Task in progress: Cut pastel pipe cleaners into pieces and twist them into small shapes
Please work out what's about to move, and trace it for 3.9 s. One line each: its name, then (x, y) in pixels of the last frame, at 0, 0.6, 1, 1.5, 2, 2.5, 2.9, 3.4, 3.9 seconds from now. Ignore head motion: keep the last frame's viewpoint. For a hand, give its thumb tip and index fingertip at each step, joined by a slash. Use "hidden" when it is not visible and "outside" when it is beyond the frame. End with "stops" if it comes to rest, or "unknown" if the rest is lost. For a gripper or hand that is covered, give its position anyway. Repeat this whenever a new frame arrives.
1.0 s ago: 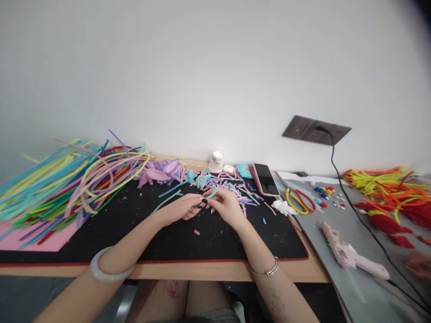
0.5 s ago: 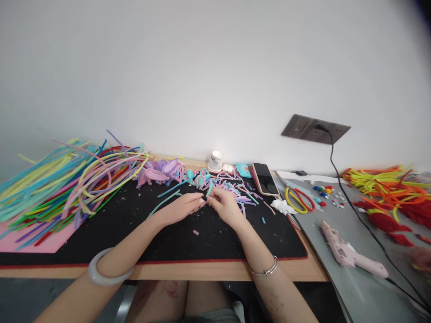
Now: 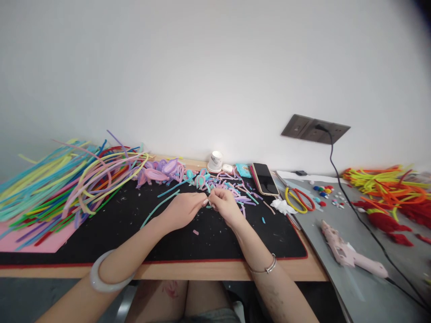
teal pipe cleaner bundle: (208, 203) (203, 207) (199, 190) (196, 195) (200, 202) (203, 203) (203, 200) (203, 201) (205, 204)
left hand: (204, 201)/(203, 209) (208, 203)/(208, 209) (201, 192)/(201, 192) (195, 187)/(195, 194) (200, 204)/(200, 206) (201, 203)/(199, 208) (202, 201)/(200, 207) (203, 202)/(199, 209) (205, 205)/(201, 212)
right hand: (209, 197)/(214, 204) (212, 194)/(210, 191) (209, 198)/(206, 196) (210, 199)/(202, 201) (210, 198)/(206, 200) (210, 196)/(210, 199) stops

